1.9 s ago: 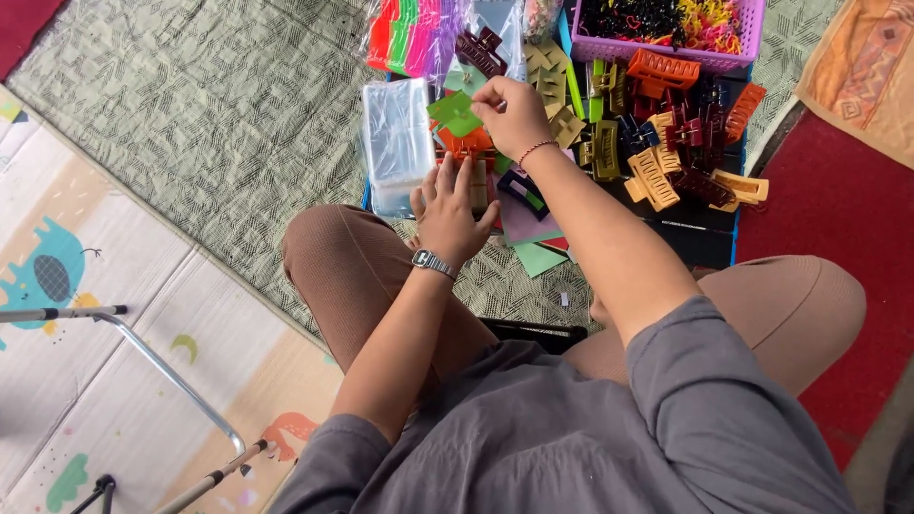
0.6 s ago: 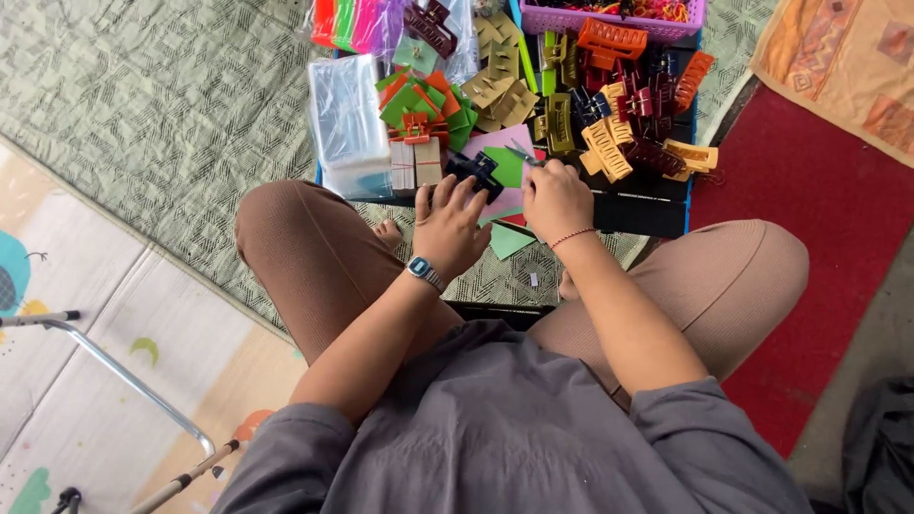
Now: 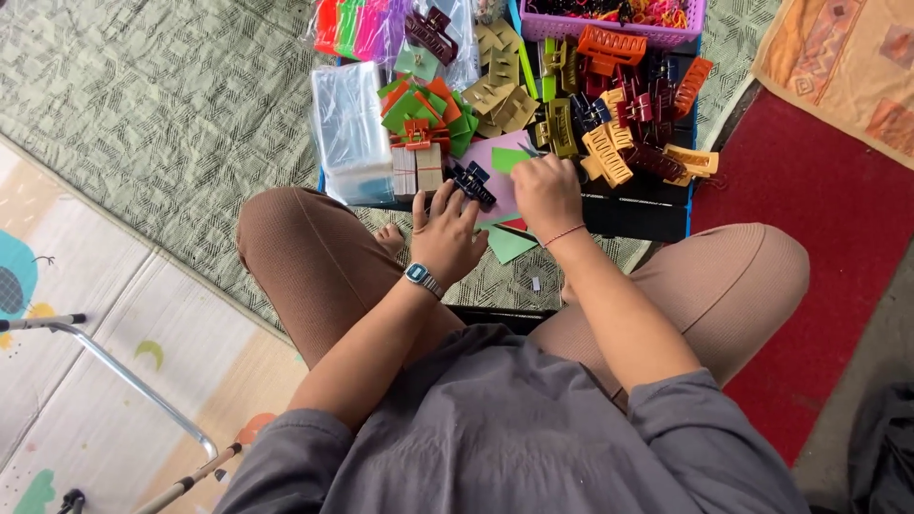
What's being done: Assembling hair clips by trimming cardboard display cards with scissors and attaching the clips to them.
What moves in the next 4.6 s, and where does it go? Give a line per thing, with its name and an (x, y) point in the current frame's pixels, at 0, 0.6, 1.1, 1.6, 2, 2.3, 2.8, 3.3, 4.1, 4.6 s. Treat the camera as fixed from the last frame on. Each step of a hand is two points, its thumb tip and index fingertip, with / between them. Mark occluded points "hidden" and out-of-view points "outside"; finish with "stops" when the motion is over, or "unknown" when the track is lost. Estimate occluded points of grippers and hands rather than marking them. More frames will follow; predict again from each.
green display card: (508, 160) (538, 160) (526, 160) (527, 161) (519, 192) (512, 199) (510, 203) (509, 208) (500, 220) (498, 219)
left hand: (482, 233)/(473, 204) (486, 219)/(487, 194) (485, 215)/(478, 196) (494, 211)/(480, 202) (497, 201)/(486, 184) (492, 203)/(497, 201) (498, 212)/(492, 205) (500, 214)/(492, 189) (495, 229)/(485, 188) (493, 226)/(477, 187)
right hand: (515, 175)/(518, 173) (548, 178)/(558, 160) (527, 177)/(537, 164) (535, 170)/(541, 172) (532, 198)/(534, 201) (522, 208)/(525, 200) (528, 204)/(530, 203) (524, 209)/(537, 192) (514, 218)/(517, 199) (512, 218)/(515, 198)

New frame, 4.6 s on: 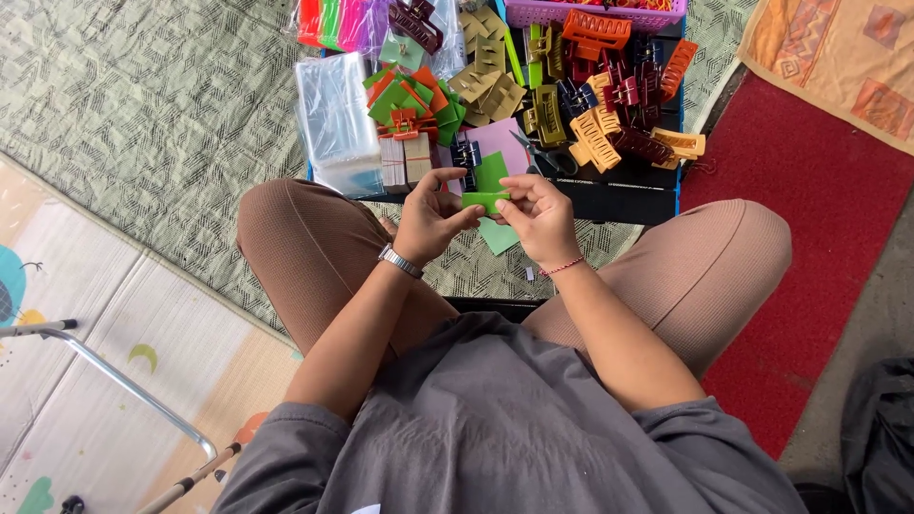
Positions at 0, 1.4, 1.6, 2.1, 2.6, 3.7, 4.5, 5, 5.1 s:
green display card: (486, 203) (482, 206) (463, 179) (473, 178) (467, 167) stops
black-handled scissors: (537, 153) (537, 153) (533, 162) (533, 162) (537, 174) (485, 234) stops
left hand: (480, 210)/(464, 171) (475, 217)/(461, 225) (460, 188)/(452, 205) (463, 186)/(457, 201) (458, 183)/(454, 184) stops
right hand: (500, 202)/(502, 181) (492, 219)/(505, 190) (533, 177)/(542, 161) (533, 187)/(552, 166) (530, 191)/(551, 177) (467, 246)/(473, 224) stops

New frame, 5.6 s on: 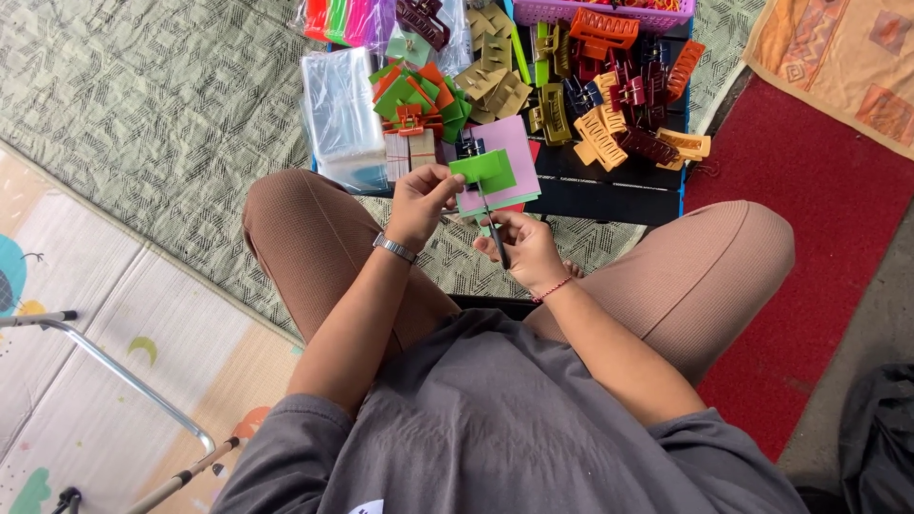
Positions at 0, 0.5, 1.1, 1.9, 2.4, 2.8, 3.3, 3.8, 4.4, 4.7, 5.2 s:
green display card: (474, 168) (476, 168) (467, 165) (479, 200) (488, 198) (486, 201) (483, 195) (485, 200) (476, 192) (466, 189) (386, 101)
black-handled scissors: (493, 228) (494, 228) (521, 193) (528, 156) stops
left hand: (463, 178)/(458, 180) (463, 177)/(459, 179) (454, 172)/(449, 173) (474, 206)/(465, 188) (484, 201)/(479, 196) (483, 204)/(477, 197) (463, 184)/(467, 188) (487, 207)/(481, 192) (468, 203)/(464, 191) (462, 197)/(451, 177) (437, 178)/(409, 136)
right hand: (474, 242)/(482, 223) (474, 240)/(483, 223) (500, 216)/(533, 196) (499, 200)/(492, 198) (497, 206)/(496, 205) (483, 220)/(489, 211) (493, 196)/(512, 183) (495, 195)/(496, 192) (490, 190)/(492, 180) (484, 183)/(475, 173) (398, 98)/(394, 88)

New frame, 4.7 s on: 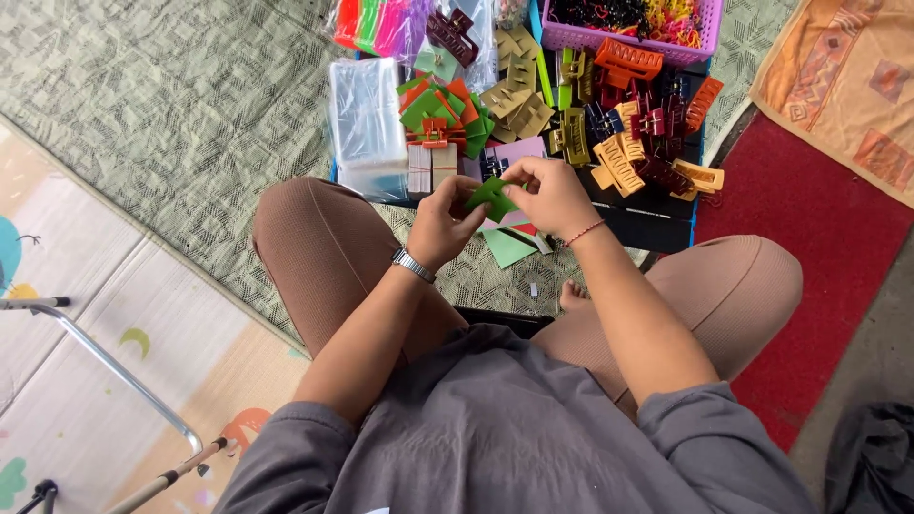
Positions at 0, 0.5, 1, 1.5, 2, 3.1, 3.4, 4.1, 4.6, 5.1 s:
green display card: (491, 198) (419, 106) stops
green display card: (518, 183) (518, 183) (518, 183) (518, 183) (503, 191) (518, 200) (520, 195) (521, 205) (520, 214) (524, 212)
left hand: (489, 207)/(479, 187) (463, 185)/(439, 142) (460, 188)/(435, 140) (470, 192)/(458, 148) (485, 209)/(482, 190) (498, 199)/(501, 200) (504, 204)/(500, 199) (504, 206)/(507, 189) (511, 215)/(515, 202) (511, 213)/(513, 200)
right hand: (511, 194)/(503, 184) (434, 104)/(430, 94) (438, 105)/(434, 98) (495, 96)/(488, 75) (512, 191)/(509, 174) (528, 210)/(545, 182) (530, 206)/(530, 200) (534, 204)/(539, 194) (528, 208)/(531, 204) (516, 226)/(530, 188)

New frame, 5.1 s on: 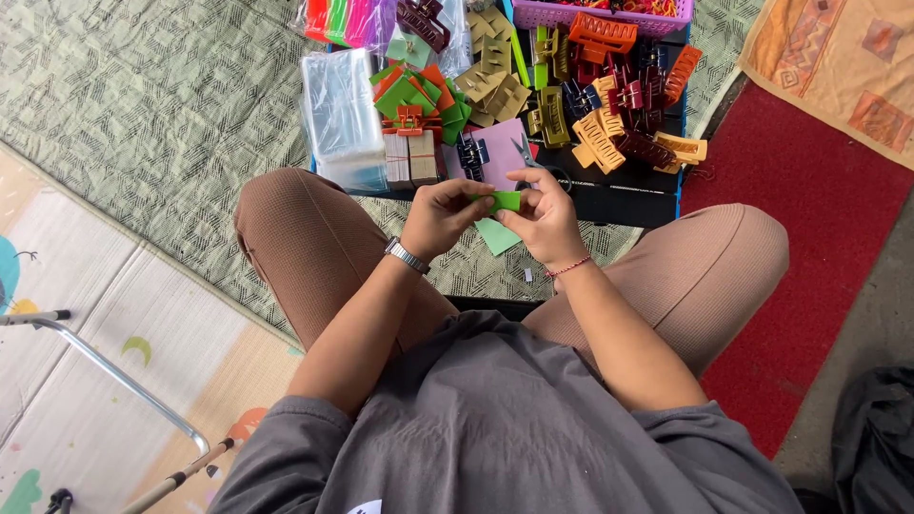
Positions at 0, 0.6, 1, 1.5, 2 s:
green display card: (503, 201) (496, 197) (495, 192) (488, 174) (477, 166)
left hand: (490, 203)/(491, 190) (491, 206)/(471, 163) (488, 201)/(468, 171) (473, 184)/(468, 177) (466, 184)/(459, 181)
right hand: (497, 216)/(508, 176) (502, 210)/(516, 183) (502, 205)/(519, 171) (530, 198)/(555, 171) (543, 192)/(551, 176)

